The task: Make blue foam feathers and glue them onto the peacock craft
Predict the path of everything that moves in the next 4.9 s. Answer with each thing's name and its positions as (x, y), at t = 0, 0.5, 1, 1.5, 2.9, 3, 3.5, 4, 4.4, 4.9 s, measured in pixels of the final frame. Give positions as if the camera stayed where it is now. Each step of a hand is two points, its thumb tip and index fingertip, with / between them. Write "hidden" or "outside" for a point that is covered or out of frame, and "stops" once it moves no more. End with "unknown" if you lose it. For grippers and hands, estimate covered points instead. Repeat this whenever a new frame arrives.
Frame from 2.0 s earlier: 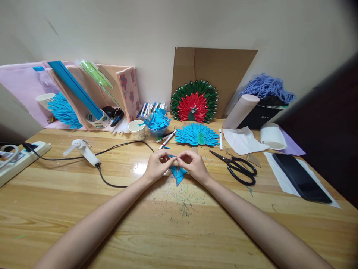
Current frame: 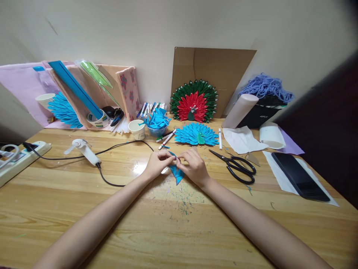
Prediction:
left hand: (176, 158)/(176, 162) (175, 157)/(176, 161) (175, 157)/(174, 160) (175, 158)/(175, 163) (173, 154)/(172, 162) (173, 153)/(172, 163) (174, 153)/(175, 158) (174, 154)/(175, 159) (170, 148)/(171, 165) (176, 156)/(176, 158)
right hand: (179, 159)/(178, 161) (179, 158)/(176, 157) (179, 158)/(177, 160) (178, 160)/(177, 161) (175, 164)/(173, 160) (175, 164)/(173, 159) (182, 151)/(177, 154) (178, 155)/(177, 158) (181, 156)/(178, 156) (179, 159)/(175, 155)

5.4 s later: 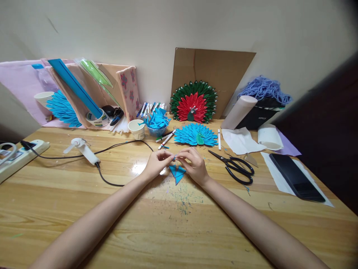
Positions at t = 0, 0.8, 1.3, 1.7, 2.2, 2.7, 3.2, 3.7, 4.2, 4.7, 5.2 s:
left hand: (176, 157)/(175, 158) (176, 159)/(176, 159) (175, 158)/(175, 158) (175, 158)/(176, 158) (175, 157)/(176, 156) (172, 151)/(170, 154) (172, 154)/(170, 154) (177, 158)/(174, 156) (177, 158)/(173, 158) (176, 159)/(174, 159) (178, 161)/(176, 159)

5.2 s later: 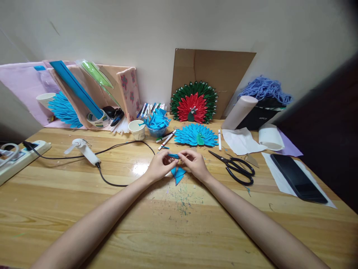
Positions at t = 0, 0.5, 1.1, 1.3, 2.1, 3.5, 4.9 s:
small blue foam feather piece: (174, 156) (173, 157) (174, 154) (175, 153) (175, 156) (164, 159) (67, 172)
white hot glue gun: (85, 150) (85, 150) (85, 150) (85, 150) (85, 150) (85, 150) (86, 172)
left hand: (178, 161)/(176, 159) (178, 160)/(175, 160) (177, 160)/(173, 162) (177, 158)/(174, 162) (174, 153)/(175, 162) (162, 154)/(161, 159) (62, 167)/(68, 170)
right hand: (179, 155)/(177, 157) (178, 156)/(177, 157) (180, 154)/(180, 155) (181, 153)/(180, 154) (180, 154)/(178, 152) (179, 156)/(178, 160) (88, 181)/(92, 183)

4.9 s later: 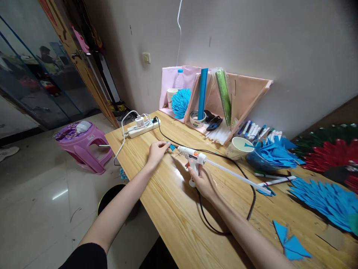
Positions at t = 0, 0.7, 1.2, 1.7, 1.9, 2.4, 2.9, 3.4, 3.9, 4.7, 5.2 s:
small blue foam feather piece: (172, 147) (174, 148) (174, 147) (174, 147) (174, 148) (174, 148) (174, 148) (173, 147) (170, 144) (324, 220) (331, 232)
white hot glue gun: (193, 159) (192, 159) (193, 159) (193, 160) (193, 160) (193, 160) (192, 159) (193, 159) (188, 136) stops
left hand: (172, 143)/(171, 146) (174, 144)/(173, 147) (174, 143)/(172, 147) (173, 143)/(172, 146) (173, 144)/(173, 147) (174, 144)/(173, 147) (174, 143)/(173, 146) (172, 142)/(171, 145) (170, 141)/(169, 143) (330, 213)/(311, 212) (330, 225)/(314, 220)
right hand: (189, 166)/(186, 168) (188, 167)/(187, 172) (189, 166)/(185, 169) (189, 167)/(186, 169) (189, 167)/(186, 170) (189, 167)/(187, 170) (189, 167)/(186, 169) (189, 167)/(187, 170) (185, 142)/(185, 141) outside/(357, 236) (337, 246)/(346, 239)

